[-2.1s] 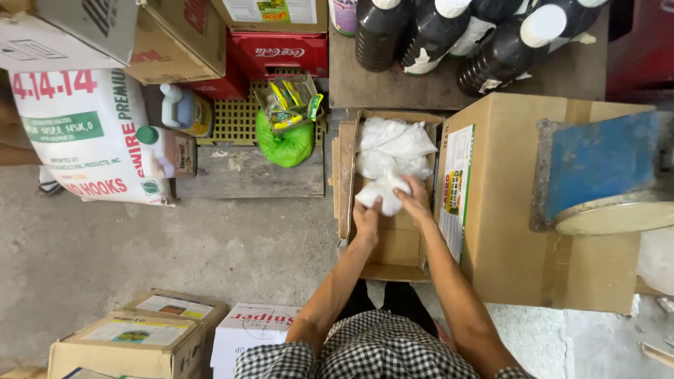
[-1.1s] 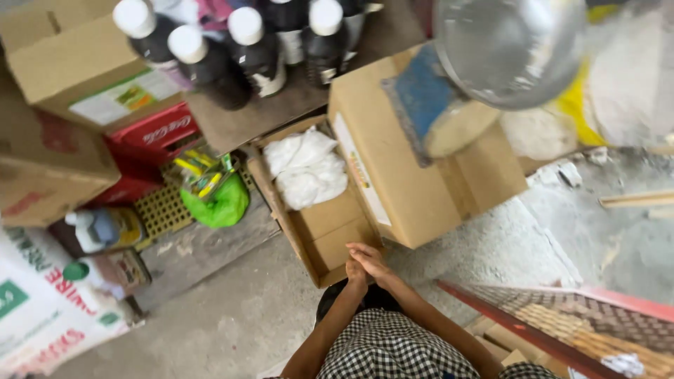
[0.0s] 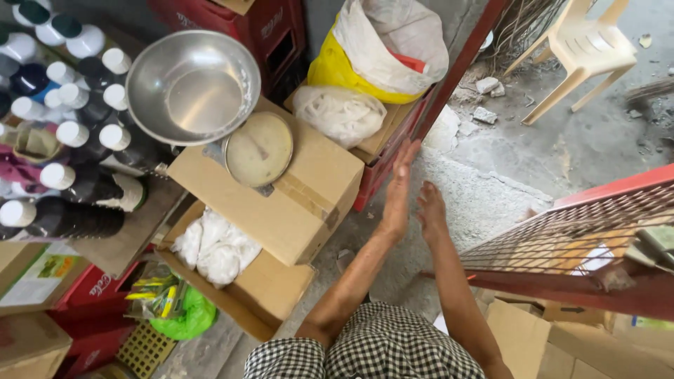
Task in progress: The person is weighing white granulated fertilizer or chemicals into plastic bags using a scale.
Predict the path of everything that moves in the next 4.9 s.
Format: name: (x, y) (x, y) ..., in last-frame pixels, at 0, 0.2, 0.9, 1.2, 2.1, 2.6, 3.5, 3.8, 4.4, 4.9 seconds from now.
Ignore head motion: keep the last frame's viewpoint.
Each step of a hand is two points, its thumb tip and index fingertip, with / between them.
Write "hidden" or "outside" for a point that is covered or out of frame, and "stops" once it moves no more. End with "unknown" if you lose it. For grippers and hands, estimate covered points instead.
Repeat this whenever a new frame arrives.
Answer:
clear plastic bag: hidden hidden hidden hidden (354, 101) (355, 100) (344, 117) (348, 118) (349, 97) (365, 106)
left hand: (401, 167)/(413, 143) (421, 165)/(423, 143) (349, 141)/(349, 130) (363, 138)/(359, 124) (369, 146)/(367, 142) (363, 125)/(347, 114) (342, 137)/(337, 139) (355, 119)/(341, 113) (345, 127)/(344, 120) (341, 127)/(342, 118)
right hand: (428, 186)/(426, 182) (435, 140)/(410, 139) (362, 129)/(352, 129) (353, 117)/(345, 111) (357, 94)/(356, 93) (362, 87)/(363, 90) (369, 102)/(363, 91) (359, 114)/(351, 108) (364, 67)/(359, 63) (379, 78)/(374, 93)

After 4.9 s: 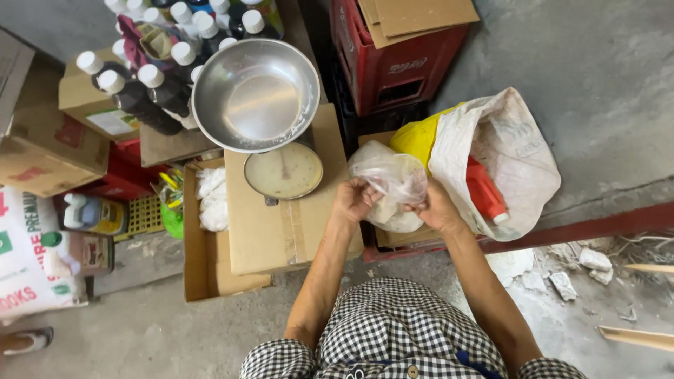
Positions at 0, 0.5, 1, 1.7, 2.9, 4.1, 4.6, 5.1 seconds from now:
clear plastic bag: (396, 183) (403, 203) (402, 213) (398, 213) (391, 174) hidden hidden hidden
white and yellow woven sack: (481, 163) (481, 163) (481, 163) (481, 163) (481, 163) (472, 161) (466, 166) (449, 154)
left hand: (365, 180)/(374, 174) (382, 178)/(387, 173) (367, 208)/(369, 202) (368, 203)/(374, 203) (372, 176)/(371, 170) (464, 183)/(430, 153) (438, 177)/(423, 148) (423, 175)/(412, 154)
right hand: (425, 174)/(410, 181) (412, 195)/(412, 195) (431, 191)/(424, 194) (423, 191)/(415, 192) (405, 167)/(397, 156) (467, 202)/(474, 187) (514, 185)/(511, 184) (469, 144)/(469, 145)

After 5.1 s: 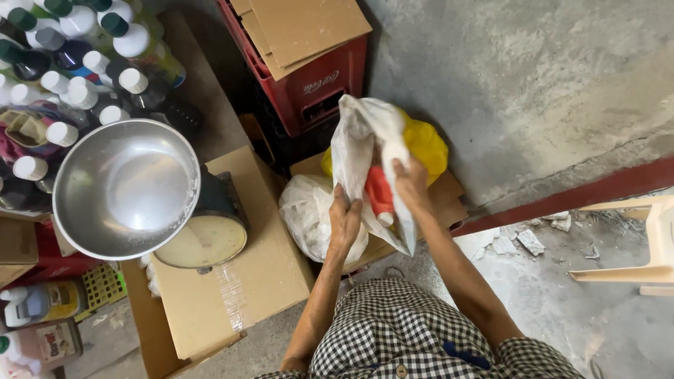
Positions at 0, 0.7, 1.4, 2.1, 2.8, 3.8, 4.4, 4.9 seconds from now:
clear plastic bag: hidden hidden hidden hidden hidden (354, 150) (424, 166) (425, 171)
red plastic scoop: (379, 193) (379, 193) (415, 199) (426, 216) (398, 193) (453, 197) (509, 215) (486, 211)
white and yellow woven sack: (384, 163) (405, 176) (407, 175) (406, 176) (405, 177) (395, 179) stops
left hand: (356, 201)/(343, 179) (361, 211)/(342, 187) (375, 217)/(362, 190) (377, 202)/(352, 176) (373, 200)/(360, 176) (350, 115)/(353, 112) (439, 124)/(434, 119) (438, 138)/(435, 135)
right hand: (395, 157)/(397, 155) (445, 184)/(456, 170) (423, 205)/(433, 191) (431, 229)/(438, 218) (406, 204)/(407, 193) (469, 210)/(480, 209) (523, 229)/(535, 222) (497, 226)/(507, 225)

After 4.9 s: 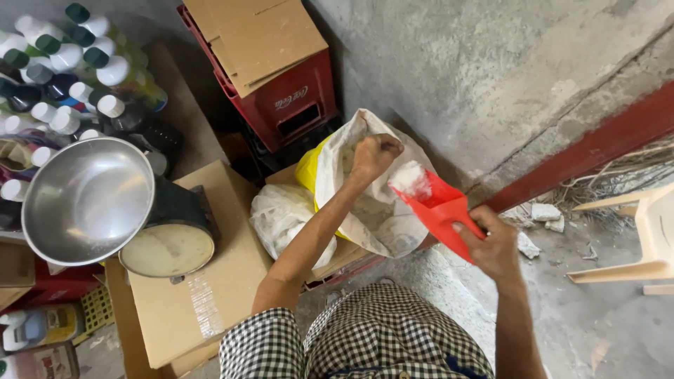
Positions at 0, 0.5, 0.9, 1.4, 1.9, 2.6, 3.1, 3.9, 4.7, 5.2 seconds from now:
clear plastic bag: (392, 179) (389, 168) (368, 176) (211, 153) (59, 203) (89, 198) (98, 197) (139, 180) (100, 194) (67, 210)
red plastic scoop: (439, 211) (415, 208) (403, 201) (291, 159) (91, 196) (50, 210) (23, 217) (65, 203) (45, 198) (67, 203)
left hand: (400, 147)/(398, 145) (401, 194)/(402, 186) (376, 206)/(364, 192) (216, 211)/(205, 201) (8, 227)/outside (34, 202)/(53, 200) (36, 196)/(53, 193) (120, 212)/(73, 173) (37, 201)/(45, 180) (65, 227)/outside
right hand: (457, 226)/(467, 224) (418, 211)/(426, 212) (412, 206)/(419, 203) (309, 163)/(319, 156) (107, 194)/(106, 175) (60, 196)/(51, 198) (31, 201)/(31, 206) (69, 191)/(61, 193) (61, 183)/(66, 191) (82, 185)/(82, 191)

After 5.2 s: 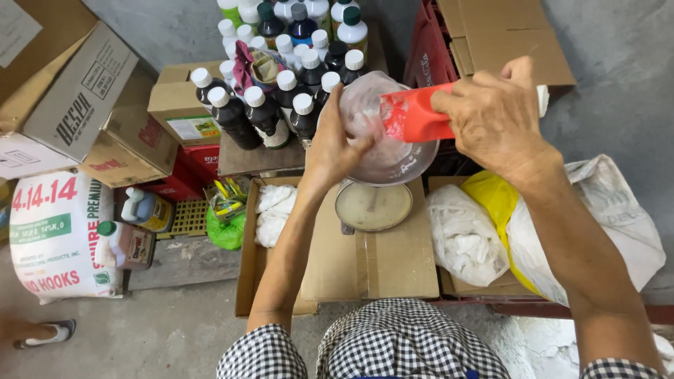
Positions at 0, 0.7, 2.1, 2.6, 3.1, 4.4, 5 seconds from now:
clear plastic bag: (374, 119) (382, 112) (358, 103) stops
red plastic scoop: (419, 114) (424, 116) (571, 274) (538, 258) (542, 241) (551, 230) (543, 212)
white and yellow woven sack: (571, 228) (571, 228) (591, 235) (621, 232) (620, 235) (615, 226) (626, 222)
left hand: (372, 133)/(334, 78) (345, 134)/(348, 77) (529, 249)/(527, 216) (551, 250)/(554, 218) (546, 249)/(539, 218) (520, 229)/(519, 203) (548, 193)/(552, 181)
right hand: (454, 104)/(445, 109) (460, 120)/(451, 110) (590, 285)/(587, 270) (560, 278)/(554, 261) (553, 251)/(560, 245) (562, 248)/(572, 246) (548, 225)/(556, 222)

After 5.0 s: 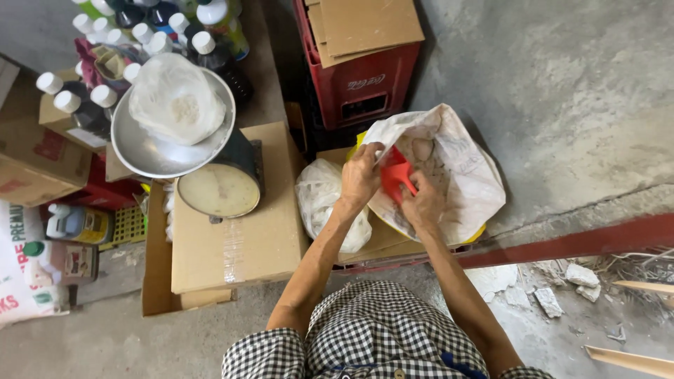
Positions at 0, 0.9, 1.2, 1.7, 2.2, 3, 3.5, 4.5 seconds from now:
clear plastic bag: (176, 100) (176, 100) (176, 100) (171, 100) (201, 97) (207, 101) (209, 99) (170, 110)
red plastic scoop: (397, 175) (421, 173) (364, 142) (220, 99) (160, 103) (131, 98) (129, 94) (201, 100)
white and yellow woven sack: (432, 176) (414, 181) (379, 180) stops
left hand: (382, 157)/(381, 146) (364, 170)/(359, 155) (312, 175)/(313, 162) (99, 103)/(80, 92) (134, 84)/(142, 88) (130, 91)/(136, 90) (133, 88)/(135, 86) (105, 116)/(88, 102)
right hand: (402, 186)/(409, 181) (440, 190)/(451, 186) (385, 154)/(396, 152) (243, 100)/(245, 86) (172, 104)/(171, 86) (142, 81)/(145, 93) (147, 82)/(146, 92) (238, 106)/(237, 97)

